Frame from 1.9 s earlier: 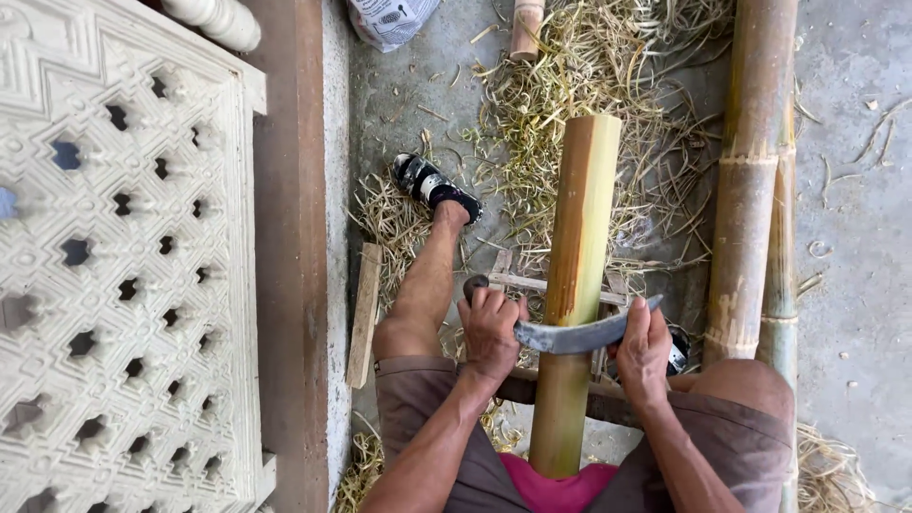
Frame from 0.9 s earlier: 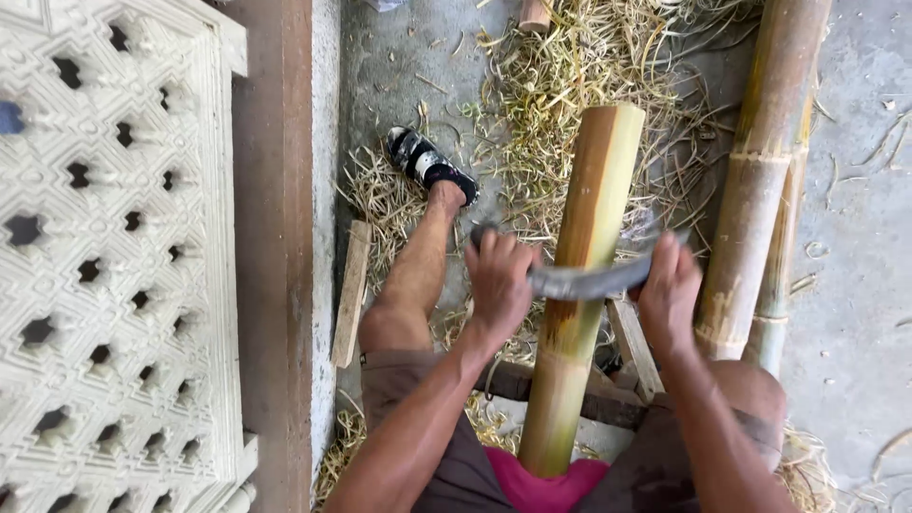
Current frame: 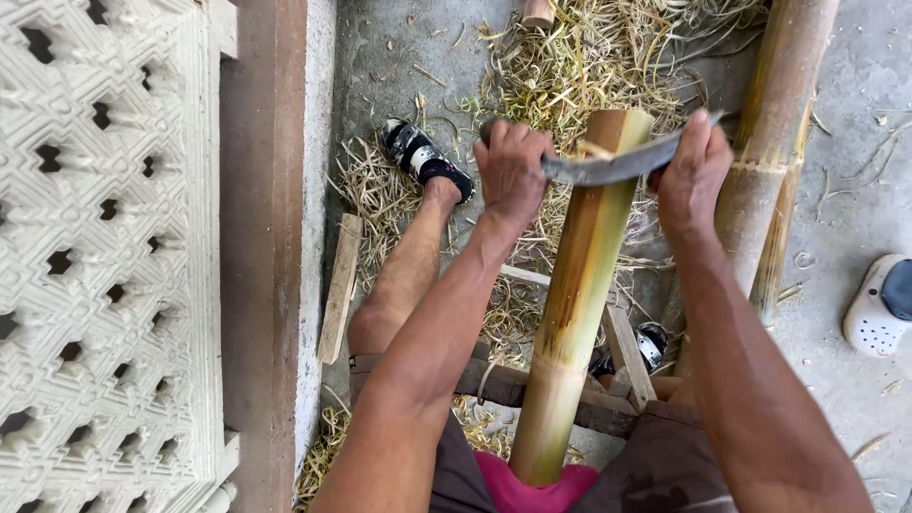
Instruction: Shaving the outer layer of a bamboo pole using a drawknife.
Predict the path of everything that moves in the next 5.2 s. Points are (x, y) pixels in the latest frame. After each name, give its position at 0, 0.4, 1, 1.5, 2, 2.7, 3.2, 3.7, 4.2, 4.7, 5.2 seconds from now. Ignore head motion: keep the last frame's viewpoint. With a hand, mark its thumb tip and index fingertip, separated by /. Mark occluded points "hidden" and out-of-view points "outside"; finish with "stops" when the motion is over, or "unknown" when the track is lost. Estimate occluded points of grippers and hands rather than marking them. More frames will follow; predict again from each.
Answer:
curved drawknife: (594, 171) (603, 213) (572, 309) (611, 119) (557, 379) (598, 149) (561, 342) (551, 335) (595, 142) (553, 377) (572, 248)
left hand: (560, 140)/(545, 155) (561, 181)/(557, 194) (538, 273)/(526, 285) (565, 100)/(559, 115) (521, 339)/(509, 352) (551, 128)/(545, 138) (522, 308)/(517, 312) (515, 297)/(505, 310) (550, 127)/(543, 143) (516, 331)/(506, 343) (530, 217)/(523, 228)
right hand: (706, 112)/(680, 144) (709, 158)/(679, 185) (670, 276)/(644, 299) (722, 61)/(696, 97) (644, 340)/(624, 360) (710, 84)/(683, 114) (658, 298)/(634, 318) (647, 297)/(629, 321) (705, 73)/(679, 109) (643, 342)/(620, 360) (674, 200)/(648, 229)

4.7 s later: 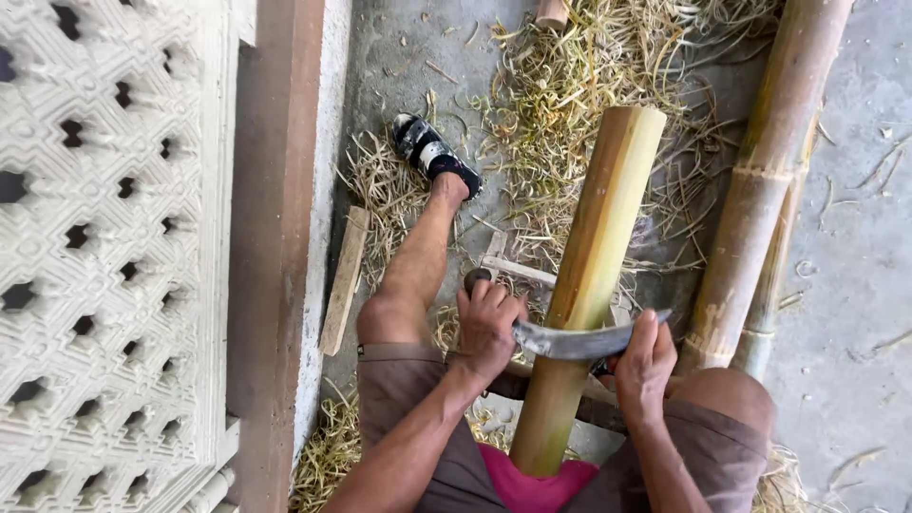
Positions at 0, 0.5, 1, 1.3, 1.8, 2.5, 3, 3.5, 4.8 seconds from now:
curved drawknife: (564, 343) (588, 219) (599, 161) (574, 239) (607, 154) (578, 83) (436, 271) (388, 288) (370, 276)
short shaved bamboo pole: (584, 288) (584, 288) (584, 288) (584, 288) (584, 288) (584, 288) (584, 288) (584, 288) (558, 282)
left hand: (530, 298)/(520, 310) (548, 189)/(540, 200) (563, 148)/(553, 157) (538, 216)/(528, 227) (564, 135)/(557, 146) (530, 121)/(523, 126) (414, 303)/(398, 302) (397, 280)/(385, 286) (376, 325)/(356, 334)
right hand: (653, 310)/(629, 329) (690, 174)/(662, 203) (703, 104)/(676, 131) (667, 182)/(646, 213) (710, 90)/(683, 125) (733, 108)/(710, 128) unknown

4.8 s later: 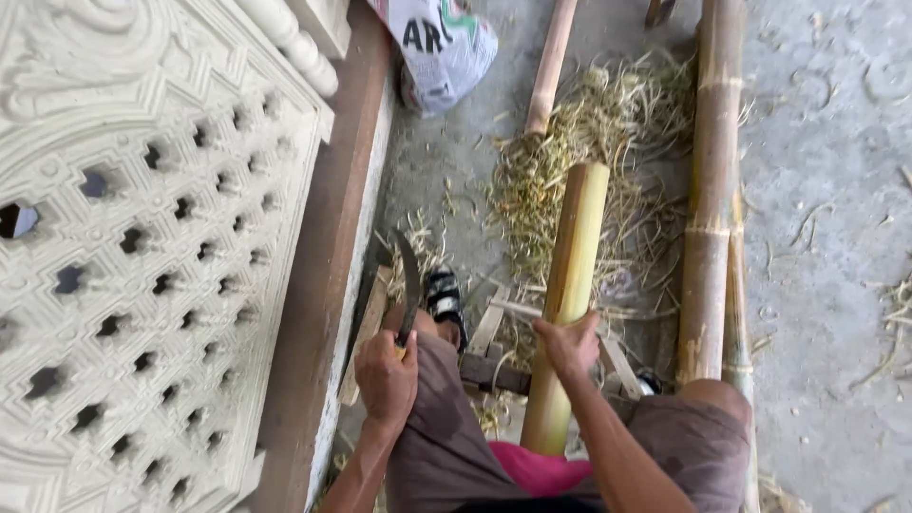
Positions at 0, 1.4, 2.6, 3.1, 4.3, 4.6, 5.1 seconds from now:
curved drawknife: (412, 292) (534, 272) (567, 323) (565, 321) (573, 233) (558, 332) (571, 247)
short shaved bamboo pole: (566, 309) (583, 304) (577, 280) stops
left hand: (416, 334)/(400, 342) (516, 307)/(507, 294) (541, 289)/(535, 293) (543, 291)/(533, 297) (548, 209)/(542, 217) (537, 295)/(528, 305) (554, 209)/(544, 217)
right hand: (536, 324)/(585, 318) (541, 365)/(595, 343) (651, 290)/(630, 319) (642, 294)/(621, 315) (644, 216)/(624, 231) (631, 306)/(613, 329) (647, 226)/(626, 241)

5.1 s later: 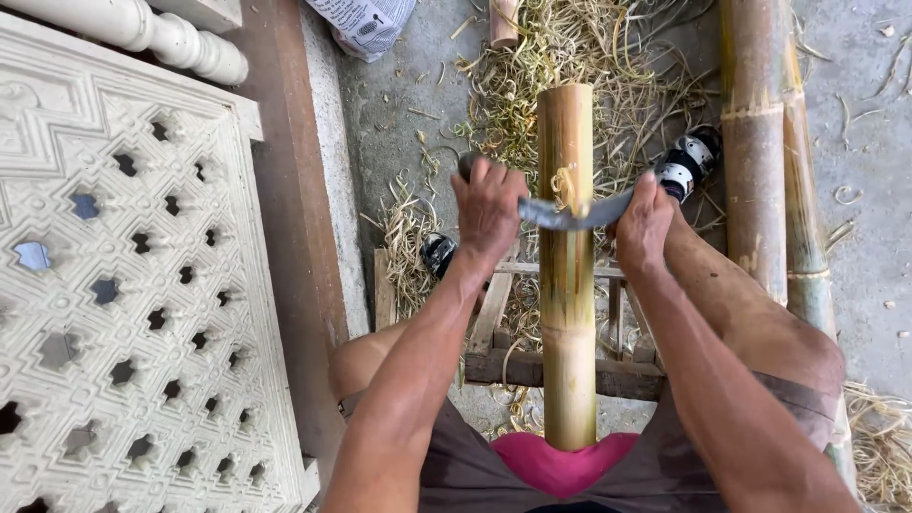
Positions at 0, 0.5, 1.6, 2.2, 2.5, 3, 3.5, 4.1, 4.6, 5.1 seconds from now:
curved drawknife: (560, 218) (561, 334) (561, 325) (564, 241) (562, 218) (559, 300) (563, 211) (563, 84) (568, 276) (571, 149)
left hand: (529, 177)/(518, 190) (532, 293)/(523, 304) (533, 293)/(525, 306) (536, 202)/(524, 214) (533, 188)/(527, 197) (534, 266)/(523, 276) (536, 171)/(525, 181) (532, 52)/(524, 65) (546, 230)/(530, 242) (542, 105)/(526, 119)
right hand: (655, 168)/(630, 190) (646, 292)/(624, 309) (640, 289)/(621, 311) (649, 205)/(626, 225) (648, 178)/(624, 200) (644, 272)/(619, 291) (645, 180)/(622, 202) (657, 50)/(634, 75) (646, 250)/(625, 275) (659, 114)/(630, 138)

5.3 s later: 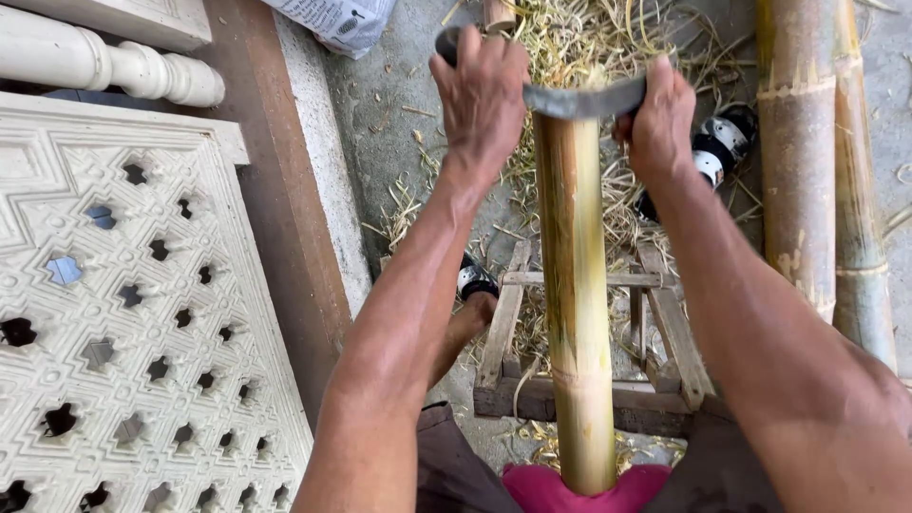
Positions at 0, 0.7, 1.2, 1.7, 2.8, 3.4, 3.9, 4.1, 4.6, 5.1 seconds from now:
curved drawknife: (567, 104) (567, 275) (564, 152) (580, 417) (565, 403) (559, 194) (565, 257) (581, 385) (572, 292) (566, 109)
left hand: (527, 72)/(517, 87) (529, 233)/(516, 247) (516, 117)/(513, 133) (539, 378)/(527, 393) (520, 370)/(511, 385) (510, 173)/(502, 188) (523, 237)/(511, 236) (532, 343)/(521, 354) (523, 255)/(515, 263) (516, 100)/(506, 99)
right hand: (667, 63)/(640, 92) (670, 221)/(646, 239) (671, 82)/(649, 110) (662, 366)/(650, 384) (642, 360)/(634, 375) (647, 118)/(633, 144) (643, 189)/(629, 213) (662, 332)/(649, 347) (658, 243)/(641, 260) (674, 30)/(657, 61)

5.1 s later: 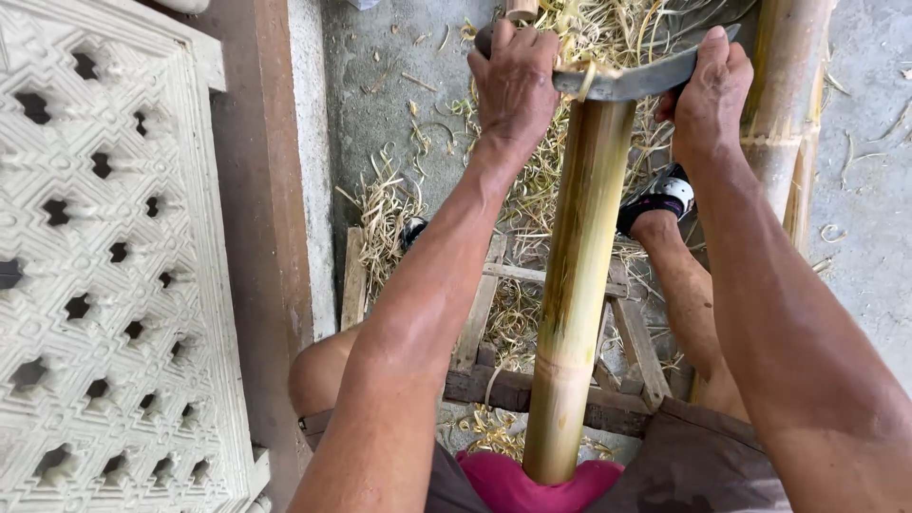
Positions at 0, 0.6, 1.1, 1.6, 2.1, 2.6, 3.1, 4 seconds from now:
curved drawknife: (604, 87) (573, 292) (606, 109) (603, 113) (564, 325) (551, 326) (581, 86) (552, 291)
left hand: (557, 66)/(550, 62) (540, 252)/(525, 252) (560, 65)/(548, 73) (545, 62)/(548, 61) (523, 290)/(512, 300) (507, 289)/(497, 304) (528, 77)/(527, 88) (507, 254)/(499, 268)
right hand: (725, 35)/(698, 62) (668, 257)/(642, 272) (724, 61)/(690, 88) (706, 51)/(682, 77) (646, 280)/(625, 288) (636, 287)/(619, 297) (689, 24)/(667, 51) (636, 236)/(615, 252)

